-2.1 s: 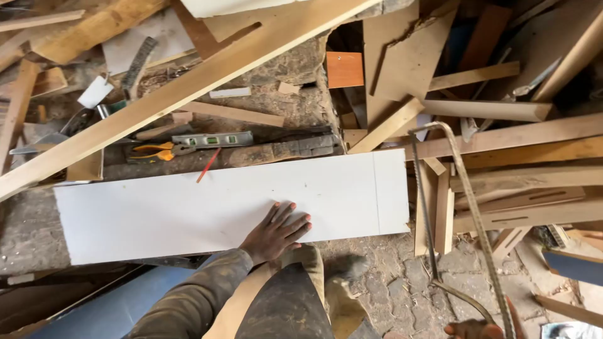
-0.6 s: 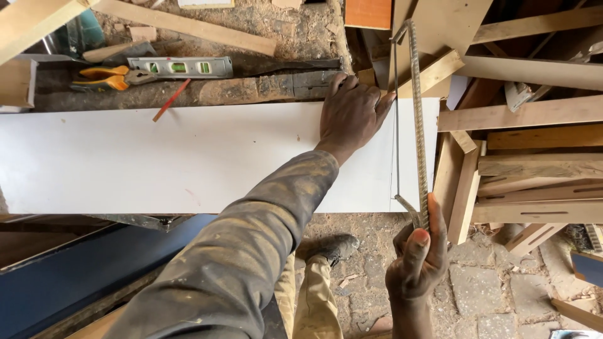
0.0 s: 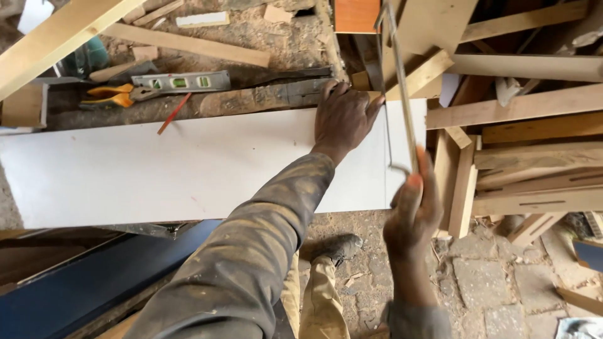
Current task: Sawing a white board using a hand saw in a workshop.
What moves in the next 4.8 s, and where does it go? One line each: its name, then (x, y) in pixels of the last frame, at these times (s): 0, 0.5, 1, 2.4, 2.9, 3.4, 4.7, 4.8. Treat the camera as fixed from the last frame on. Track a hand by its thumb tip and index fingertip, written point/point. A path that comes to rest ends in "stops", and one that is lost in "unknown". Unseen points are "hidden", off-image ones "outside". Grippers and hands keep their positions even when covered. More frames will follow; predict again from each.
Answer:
hand saw with bent rebar frame: (400, 99) (398, 66) (406, 86) hidden hidden (433, 142) (401, 57) (406, 45)
long white board: (212, 168) (217, 163) (211, 173) (245, 146) (231, 152) (222, 150) (217, 165) (214, 155)
left hand: (384, 97)/(363, 110) (387, 98)/(368, 105) (333, 101)/(301, 85) (336, 95)/(308, 80) (339, 94)/(310, 79) (341, 85)/(311, 77) (335, 91)/(308, 81) (334, 87)/(307, 80)
right hand: (419, 183)/(421, 154) (409, 136)/(412, 107) (423, 150)/(423, 127) unknown

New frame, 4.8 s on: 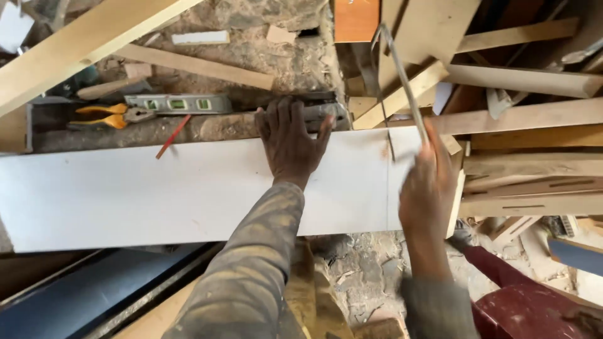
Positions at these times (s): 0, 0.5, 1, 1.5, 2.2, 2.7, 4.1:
hand saw with bent rebar frame: (405, 94) (396, 92) (409, 89) (409, 94) (401, 94) (384, 86) (413, 107)
long white board: (207, 191) (214, 202) (222, 189) (210, 205) (257, 181) (199, 190) (205, 196)
left hand: (331, 121)/(303, 112) (339, 125)/(308, 115) (342, 125)/(313, 113) (336, 128)/(307, 112) (256, 178)/(242, 134) (291, 171)/(246, 141) (322, 153)/(263, 143)
right hand: (429, 159)/(417, 141) (428, 129)/(425, 115) (432, 205)/(423, 187) (419, 164)/(422, 137) (393, 153)/(396, 126) (380, 149)/(392, 116) (437, 166)/(429, 150)

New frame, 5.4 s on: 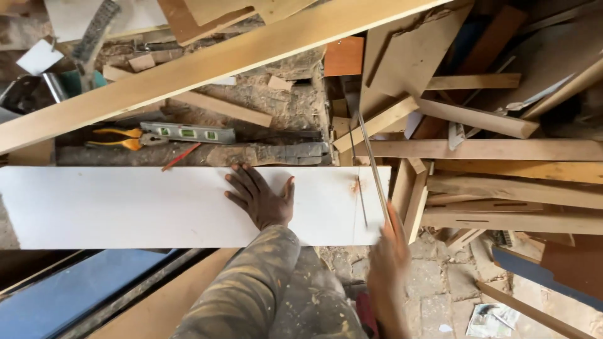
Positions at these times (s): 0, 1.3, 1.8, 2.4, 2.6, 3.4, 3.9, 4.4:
hand saw with bent rebar frame: (370, 169) (381, 221) (374, 223) (376, 220) (359, 144) (364, 215) (367, 201) (370, 198)
long white board: (198, 207) (194, 203) (185, 210) (196, 205) (202, 205) (196, 210) (204, 206) (208, 206)
right hand: (383, 234)/(384, 213) (397, 294)/(396, 268) (383, 287)/(389, 263) (387, 280)/(390, 256) (371, 178)/(369, 163) (388, 272)/(388, 248) (385, 266)/(386, 242) (393, 303)/(395, 274)

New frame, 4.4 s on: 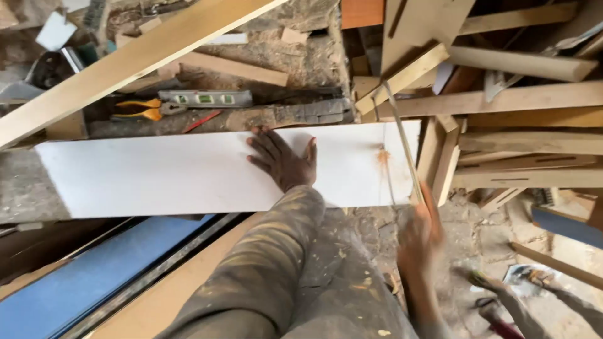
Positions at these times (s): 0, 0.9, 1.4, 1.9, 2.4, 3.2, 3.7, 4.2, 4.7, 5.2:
hand saw with bent rebar frame: (402, 151) (388, 102) (392, 103) (389, 113) (400, 152) (386, 97) (388, 95) (395, 132) (403, 176) (396, 140)
long white board: (234, 171) (235, 169) (232, 169) (229, 173) (232, 177) (258, 157) (260, 157) (217, 171) (224, 166) (225, 170)
right hand: (431, 255)/(431, 228) (397, 146)/(398, 127) (403, 160)/(403, 147) (411, 255)/(409, 245) (408, 196)/(409, 177) (410, 114)/(408, 108) (409, 113)/(407, 104) unknown

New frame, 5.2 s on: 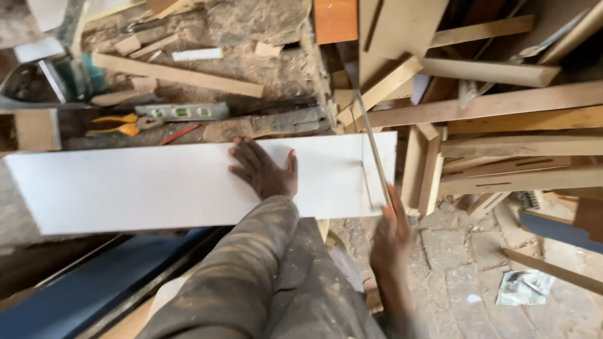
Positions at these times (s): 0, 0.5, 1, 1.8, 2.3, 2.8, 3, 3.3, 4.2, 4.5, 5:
hand saw with bent rebar frame: (372, 151) (365, 139) (358, 125) (370, 108) (366, 102) (364, 104) (359, 104) (355, 111) (360, 125) (365, 204) (371, 195)
long white board: (207, 186) (206, 189) (210, 186) (248, 174) (248, 168) (239, 170) (217, 175) (206, 189) (224, 189) (216, 191) (222, 189)
left hand: (291, 153)/(244, 140) (290, 154)/(241, 142) (286, 152)/(238, 141) (284, 141)/(236, 131) (284, 137)/(238, 130) (286, 138)/(267, 114) (305, 138)/(272, 108) (312, 141)/(274, 113) stops
right hand: (387, 211)/(390, 188) (381, 195)/(378, 173) (370, 169)/(373, 145) (362, 160)/(366, 137) (362, 153)/(363, 132) (358, 153)/(362, 131) (357, 155)/(363, 134) (365, 173)/(368, 151) (367, 147)/(367, 127) (380, 268)/(382, 239) (384, 266)/(386, 237)

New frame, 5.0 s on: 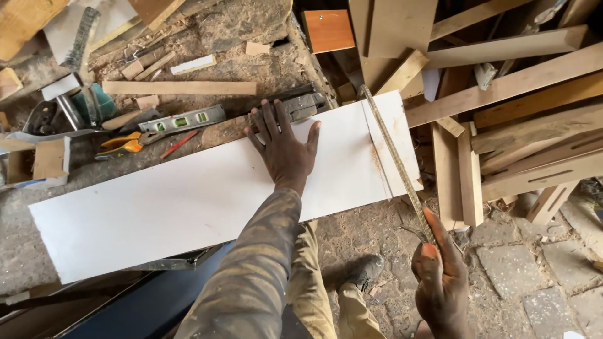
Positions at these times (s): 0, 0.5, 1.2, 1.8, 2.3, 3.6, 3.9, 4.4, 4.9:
hand saw with bent rebar frame: (396, 165) (395, 164) (388, 143) (403, 160) (389, 99) (377, 92) (408, 149) (394, 127) (386, 113)
long white board: (231, 191) (233, 189) (234, 193) (229, 191) (255, 178) (232, 182) (237, 182) (237, 189) (227, 187)
left hand: (319, 123)/(276, 101) (318, 121)/(277, 100) (321, 121)/(278, 99) (321, 122)/(276, 99) (326, 122)/(282, 100) (325, 115)/(280, 95) (327, 116)/(281, 96) stops
right hand: (431, 250)/(426, 215) (427, 239)/(426, 207) (420, 208)/(415, 186) (437, 238)/(439, 211) (415, 166)/(419, 140) (411, 155)/(404, 140) (439, 220)/(442, 193) (423, 176)/(418, 153) (422, 157)/(414, 136)

